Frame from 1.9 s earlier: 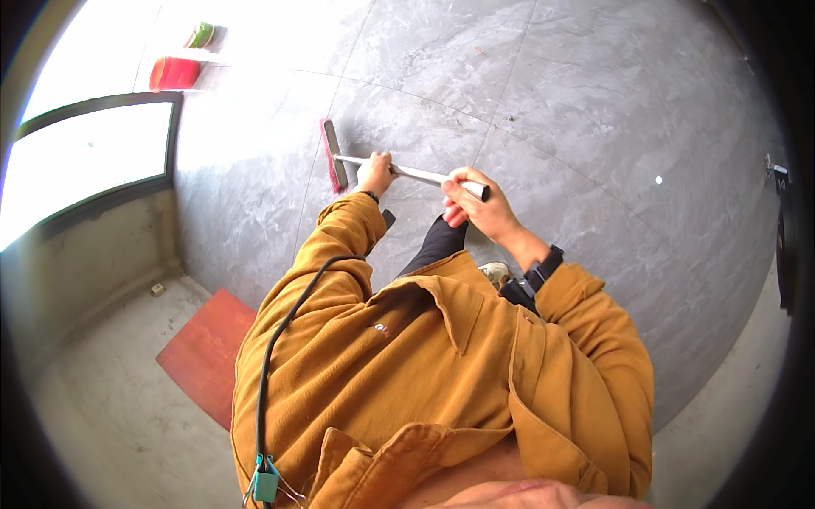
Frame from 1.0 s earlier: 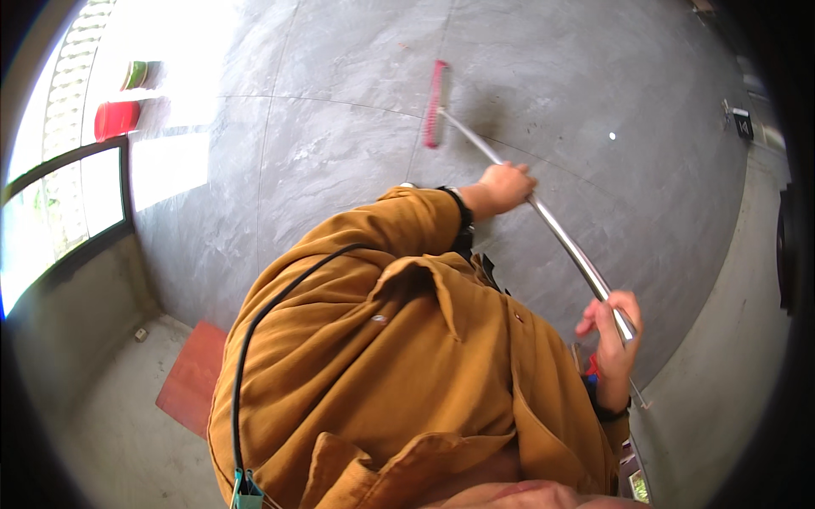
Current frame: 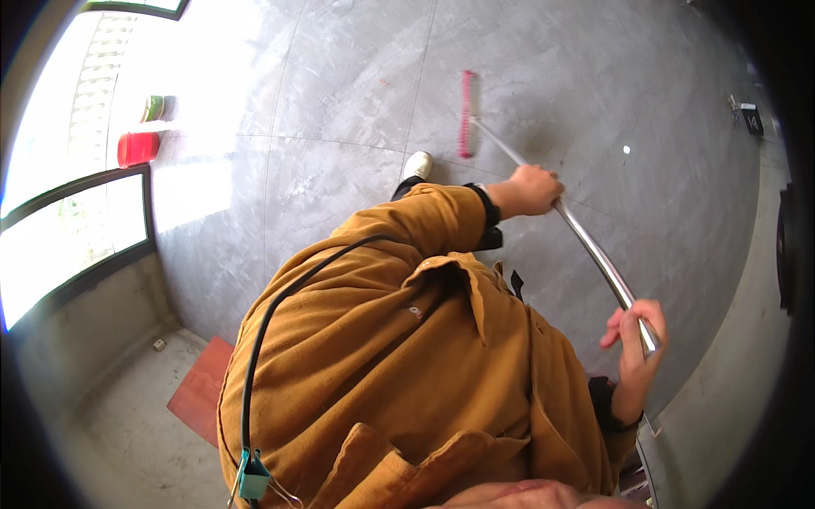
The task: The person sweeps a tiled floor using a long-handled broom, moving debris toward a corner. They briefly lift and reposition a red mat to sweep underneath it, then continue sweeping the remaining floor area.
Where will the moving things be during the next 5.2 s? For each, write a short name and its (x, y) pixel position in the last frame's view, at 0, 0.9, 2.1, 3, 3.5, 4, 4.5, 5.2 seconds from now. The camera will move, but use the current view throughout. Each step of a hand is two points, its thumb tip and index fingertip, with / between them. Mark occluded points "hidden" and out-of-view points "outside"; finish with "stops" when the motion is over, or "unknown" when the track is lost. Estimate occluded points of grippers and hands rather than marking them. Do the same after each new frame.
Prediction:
long-handled broom with pink bristles: (503, 146) (469, 58) (534, 79) (239, 70) outside (226, 26) outside (171, 27)
left hand: (546, 202)/(545, 196) (514, 126)/(515, 122) (563, 145)/(565, 143) (297, 69)/(298, 70) outside (272, 29)/(273, 31) outside (211, 22)/(212, 20)
right hand: (624, 308)/(623, 311) (524, 106)/(531, 117) (585, 163)/(603, 166) (251, 28)/(257, 27) outside outside outside outside

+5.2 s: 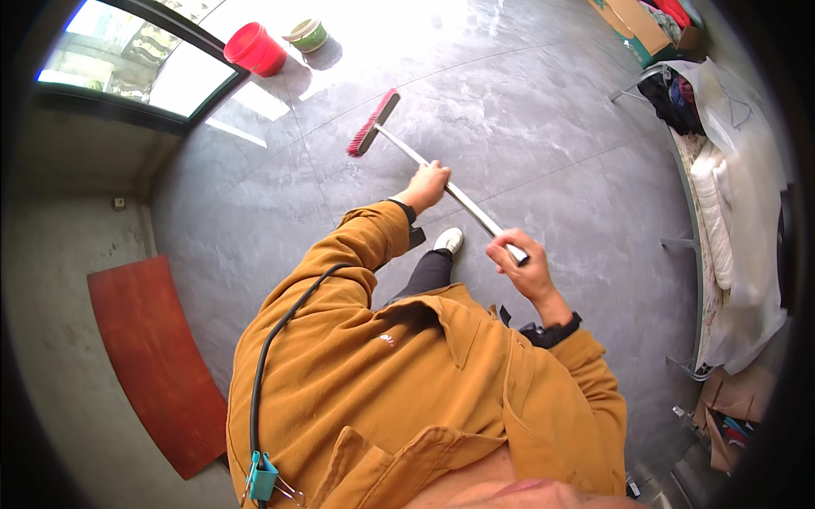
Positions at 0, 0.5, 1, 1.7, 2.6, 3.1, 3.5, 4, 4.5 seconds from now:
long-handled broom with pink bristles: (405, 148) (429, 118) (586, 228) (598, 259) (668, 278) (670, 357) (661, 395) (608, 452) (641, 440)
left hand: (440, 183)/(444, 180) (456, 157)/(455, 158) (581, 287)/(584, 282) (567, 292)/(565, 289) (624, 298)/(624, 292) (631, 360)/(632, 361) (613, 400)/(615, 399) (575, 438)/(575, 438) (603, 436)/(606, 435)
right hand: (490, 248)/(495, 248) (488, 176)/(494, 178) (608, 298)/(619, 306) (624, 345)/(622, 354) (669, 360)/(668, 370) (678, 381)/(678, 387) (653, 453)/(650, 463) (607, 479)/(606, 483) (618, 490)/(615, 496)

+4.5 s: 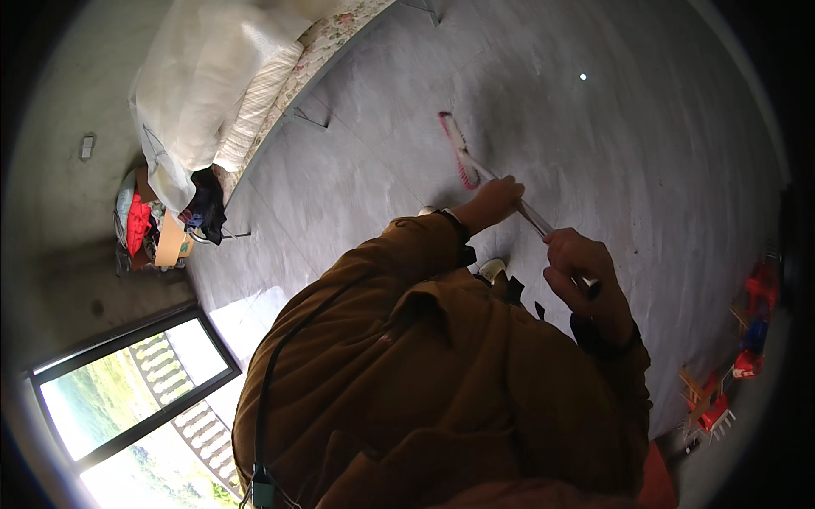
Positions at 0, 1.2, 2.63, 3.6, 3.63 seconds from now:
long-handled broom with pink bristles: (480, 169) (460, 43) outside (590, 29) (598, 32)
left hand: (518, 203)/(516, 199) (493, 99)/(492, 97) (458, 13)/(459, 12) (563, 69)/(561, 67) (572, 71)/(570, 69)
right hand: (552, 271)/(567, 275) (417, 57)/(421, 49) outside (571, 3)/(576, 4) (580, 6)/(586, 7)

